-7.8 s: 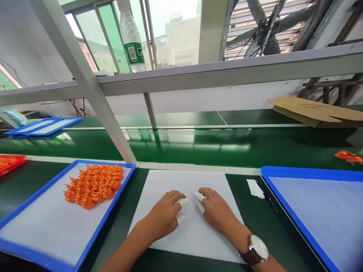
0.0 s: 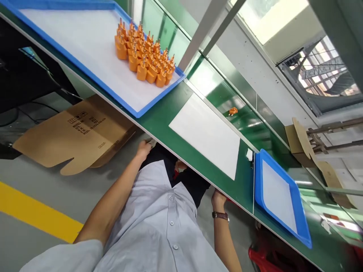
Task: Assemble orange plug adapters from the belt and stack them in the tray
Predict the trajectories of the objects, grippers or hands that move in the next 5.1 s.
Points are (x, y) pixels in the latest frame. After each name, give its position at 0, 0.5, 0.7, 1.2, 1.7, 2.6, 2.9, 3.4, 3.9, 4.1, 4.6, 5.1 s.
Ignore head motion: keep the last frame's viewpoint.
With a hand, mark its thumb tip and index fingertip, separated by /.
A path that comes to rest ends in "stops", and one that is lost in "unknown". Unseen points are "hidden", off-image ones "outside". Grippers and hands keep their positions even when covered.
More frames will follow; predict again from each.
orange plug adapter: (233, 112) (233, 112) (233, 112) (233, 112) (222, 88) (224, 124) (226, 121) (224, 127) (222, 127) (223, 126) (224, 130) (222, 131)
left hand: (154, 139)/(155, 139) (138, 151)/(138, 148) (153, 165)/(153, 160) (227, 111)/(227, 106) (227, 93)/(225, 86) (220, 123)/(234, 120) (230, 124)/(231, 117) (227, 126)/(227, 123) (228, 125)/(227, 122) (229, 125)/(229, 122) (222, 129)/(231, 125) (221, 128)/(231, 125)
right hand: (220, 178)/(222, 175) (222, 195)/(215, 190) (219, 197)/(213, 194) (249, 146)/(240, 141) (233, 131)/(226, 128) (236, 128)/(231, 127) (243, 124)/(232, 123) (236, 130)/(240, 122) (232, 130)/(233, 127) (232, 129)/(233, 125) (234, 130)/(234, 126) (231, 130)/(231, 127)

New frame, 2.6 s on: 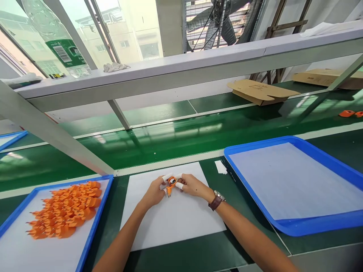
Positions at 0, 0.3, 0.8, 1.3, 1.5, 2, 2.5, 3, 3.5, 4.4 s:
orange plug adapter: (171, 184) (166, 184) (170, 185) (170, 185) (170, 185) (173, 188) (173, 188) (170, 186) (165, 187) (94, 187)
left hand: (165, 191)/(173, 175) (169, 188)/(166, 179) (170, 191)/(168, 185) (169, 188)/(169, 184) (169, 188)/(169, 182) (170, 194)/(172, 185) (170, 193)/(172, 185) (170, 193)/(170, 184) (167, 195)/(166, 182) (97, 191)/(98, 185)
right hand: (177, 185)/(175, 185) (172, 186)/(170, 186) (176, 192)/(172, 182) (175, 190)/(175, 185) (175, 190)/(173, 184) (176, 190)/(173, 187) (175, 191)/(173, 188) (176, 186)/(175, 185) (181, 184)/(176, 186) (179, 189)/(175, 189)

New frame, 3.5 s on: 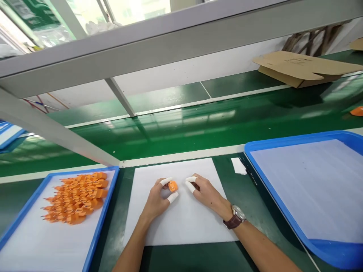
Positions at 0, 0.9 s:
orange plug adapter: (173, 186) (100, 180)
left hand: (175, 193)/(174, 179) (102, 184)/(103, 178)

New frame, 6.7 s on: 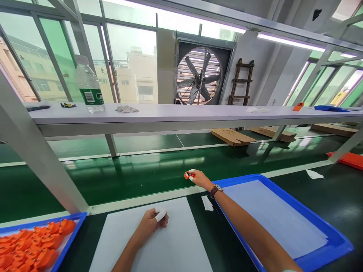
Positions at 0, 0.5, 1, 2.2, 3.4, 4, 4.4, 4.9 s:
orange plug adapter: (188, 175) (158, 221) (155, 218) (164, 219) (159, 214) (160, 224) outside outside
left hand: (166, 209)/(168, 212) (159, 227)/(161, 217) (154, 226)/(156, 218) (160, 231)/(162, 220) (157, 226)/(156, 213) (156, 236)/(158, 215) (16, 268)/outside outside
right hand: (189, 178)/(188, 175) (163, 226)/(159, 220) (165, 226)/(162, 224) (167, 228)/(163, 219) (171, 215)/(166, 214) (166, 231)/(160, 227) (167, 236)/(160, 230) (165, 237)/(160, 231)

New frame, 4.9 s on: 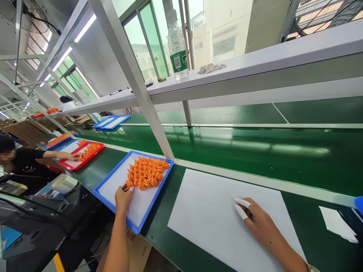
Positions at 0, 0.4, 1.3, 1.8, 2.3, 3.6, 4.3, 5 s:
left hand: (133, 187)/(128, 182) (143, 177)/(140, 171) (235, 180)/(235, 179) (240, 201)/(242, 207) (241, 203)/(245, 209) (244, 215)/(246, 219) (244, 215)/(247, 219) (247, 212)/(245, 217)
right hand: (240, 209)/(233, 201) (241, 208)/(233, 201) (238, 197)/(235, 193) (228, 180)/(227, 180) (230, 179)/(227, 182) (247, 197)/(235, 189) (250, 195)/(238, 188) (249, 196)/(236, 187)

